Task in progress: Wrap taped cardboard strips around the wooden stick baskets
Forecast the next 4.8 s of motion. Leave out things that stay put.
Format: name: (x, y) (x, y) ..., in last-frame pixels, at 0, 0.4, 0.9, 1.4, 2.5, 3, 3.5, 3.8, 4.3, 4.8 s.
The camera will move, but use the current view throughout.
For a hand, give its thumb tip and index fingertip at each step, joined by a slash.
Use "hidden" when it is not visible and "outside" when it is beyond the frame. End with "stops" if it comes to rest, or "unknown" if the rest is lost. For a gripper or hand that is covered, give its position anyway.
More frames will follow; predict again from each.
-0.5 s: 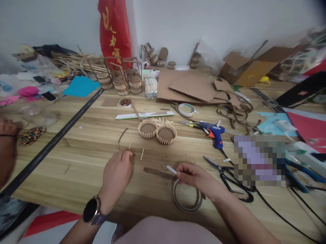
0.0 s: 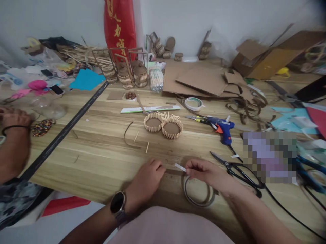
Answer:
thin double-sided tape roll: (199, 190) (199, 192) (184, 188) (184, 189) (185, 187) (186, 187) (186, 187) (186, 187) (184, 191) (187, 190)
long cardboard strip: (183, 174) (189, 177) (196, 173) (199, 171) (199, 171) (199, 171) (199, 171) (198, 171) (200, 171) (201, 172)
left hand: (162, 172)/(163, 175) (162, 186)/(166, 178) (158, 192)/(164, 184) (158, 192)/(164, 185) (159, 189)/(161, 185) (158, 190)/(161, 185) (159, 190)/(162, 186) (159, 187)/(161, 185) (161, 187)/(163, 183) (162, 187)/(162, 184)
right hand: (183, 171)/(188, 175) (180, 174)/(186, 180) (167, 171)/(170, 179) (166, 171)/(168, 177) (166, 170)/(169, 177) (167, 169)/(169, 175) (166, 168)/(169, 172) (166, 168)/(169, 172) (169, 166)/(172, 178) (171, 170)/(170, 181)

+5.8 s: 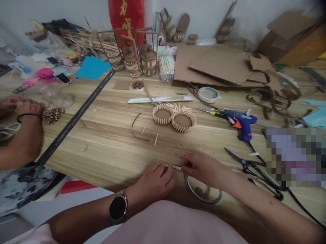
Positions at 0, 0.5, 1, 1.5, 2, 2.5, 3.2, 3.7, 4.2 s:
thin double-sided tape roll: (203, 186) (197, 192) (197, 195) (221, 195) (213, 186) (214, 188) (214, 191) (215, 188) (221, 190)
long cardboard strip: (216, 171) (218, 172) (218, 172) (198, 175) (197, 170) stops
left hand: (171, 181)/(171, 177) (171, 180)/(171, 177) (172, 180)/(170, 177) (175, 179)/(178, 171) (176, 177)/(181, 169) (176, 178)/(180, 169) (177, 178)/(180, 169) (185, 180)/(183, 176) (186, 180)/(184, 177)
right hand: (185, 167)/(185, 172) (187, 176)/(184, 181) (187, 181)/(184, 188) (197, 172)/(207, 179) (193, 168)/(200, 174) (193, 167)/(196, 173) (194, 166)/(196, 174) (195, 165)/(201, 175) (199, 168)/(203, 179)

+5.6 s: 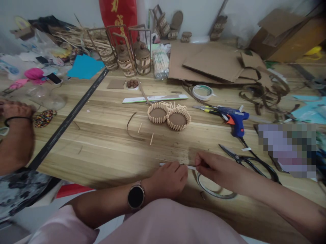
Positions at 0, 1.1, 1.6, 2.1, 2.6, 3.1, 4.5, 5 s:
thin double-sided tape roll: (216, 183) (209, 175) (222, 183) (238, 193) (205, 180) (205, 183) (193, 177) (193, 177)
long cardboard strip: (193, 167) (202, 163) (191, 149) (186, 168) (171, 164) (171, 164) stops
left hand: (183, 177)/(183, 175) (188, 169)/(186, 175) (179, 156)/(179, 163) (163, 162)/(161, 169) (155, 161)/(157, 162) (153, 158)/(153, 161) (163, 173)/(166, 169) (164, 171)/(168, 163)
right hand: (199, 166)/(201, 169) (205, 180)/(207, 191) unknown

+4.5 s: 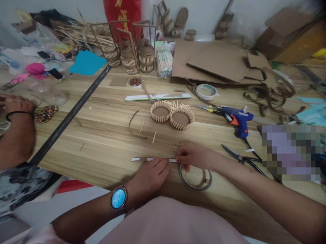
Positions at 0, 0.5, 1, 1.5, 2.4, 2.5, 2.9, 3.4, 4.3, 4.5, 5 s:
thin double-sided tape roll: (196, 176) (195, 176) (198, 175) (204, 176) (205, 176) (204, 176) (205, 176) (208, 171) (220, 157) (216, 160) (219, 162)
long cardboard strip: (172, 161) (172, 161) (172, 161) (173, 161) (173, 160) (173, 160) (174, 161) (183, 164) (190, 166) (185, 164) (176, 159)
left hand: (164, 171)/(168, 167) (165, 170)/(170, 162) (164, 173)/(170, 164) (164, 173)/(171, 162) (166, 171)/(171, 162) (167, 171)/(174, 161) (170, 163)/(172, 164) (180, 166)/(180, 171) (186, 165)/(188, 173) (179, 161)/(181, 167) (173, 156)/(173, 158)
right hand: (178, 160)/(182, 168) (178, 159)/(182, 167) (180, 158)/(187, 168) (187, 159)/(191, 168) (185, 159)/(188, 164) (184, 158)/(188, 164) (187, 159)/(191, 167) (195, 163)/(196, 172) (211, 164)/(203, 147) (208, 166)/(200, 148) (213, 166)/(205, 151)

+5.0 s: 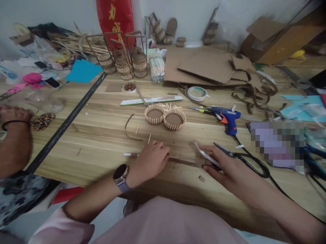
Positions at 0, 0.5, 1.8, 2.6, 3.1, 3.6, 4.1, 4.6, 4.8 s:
thin double-sided tape roll: (210, 159) (208, 158) (220, 168) (216, 170) (232, 182) (214, 174) stops
left hand: (167, 156)/(168, 158) (189, 163)/(185, 166) (184, 170)/(181, 165) (180, 164)/(177, 167) (176, 166)/(181, 161) (178, 175)/(179, 169) stops
right hand: (205, 163)/(198, 150) (204, 164)/(196, 149) (206, 166)/(199, 169) (197, 163)/(189, 158) (208, 172)/(216, 177) (195, 163)/(202, 165) stops

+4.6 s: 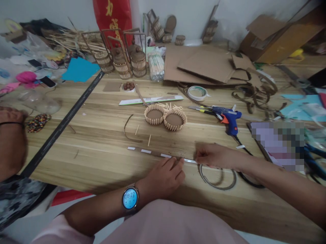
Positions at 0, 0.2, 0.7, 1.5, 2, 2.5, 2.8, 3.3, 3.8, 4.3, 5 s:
thin double-sided tape roll: (218, 176) (218, 176) (218, 177) (225, 175) (216, 164) (216, 166) (219, 153) (209, 157) stops
long cardboard strip: (168, 157) (168, 157) (169, 157) (166, 160) (166, 160) (165, 156) (166, 142) (157, 133) (133, 159) (141, 159) (141, 159)
round wooden stick basket: (175, 120) (175, 120) (175, 120) (175, 120) (175, 120) (175, 120) (175, 120) (175, 120) (194, 134) (185, 141) (180, 139)
left hand: (178, 177)/(180, 173) (179, 178)/(180, 173) (184, 174)/(190, 166) (188, 159)/(185, 163) (189, 161)/(187, 167) (181, 148)/(181, 155) (171, 136)/(171, 145) (159, 132)/(160, 142) (163, 139)/(160, 128) (187, 145)/(174, 128) (186, 147)/(167, 125)
right hand: (197, 163)/(203, 167) (197, 162)/(203, 167) (198, 162)/(202, 166) (199, 161)/(203, 165) (199, 159)/(203, 166) (203, 164)/(202, 156) (203, 166)/(205, 166) (178, 130)/(173, 125) (200, 141)/(198, 136) (199, 152)/(200, 143) (206, 159)/(194, 164)

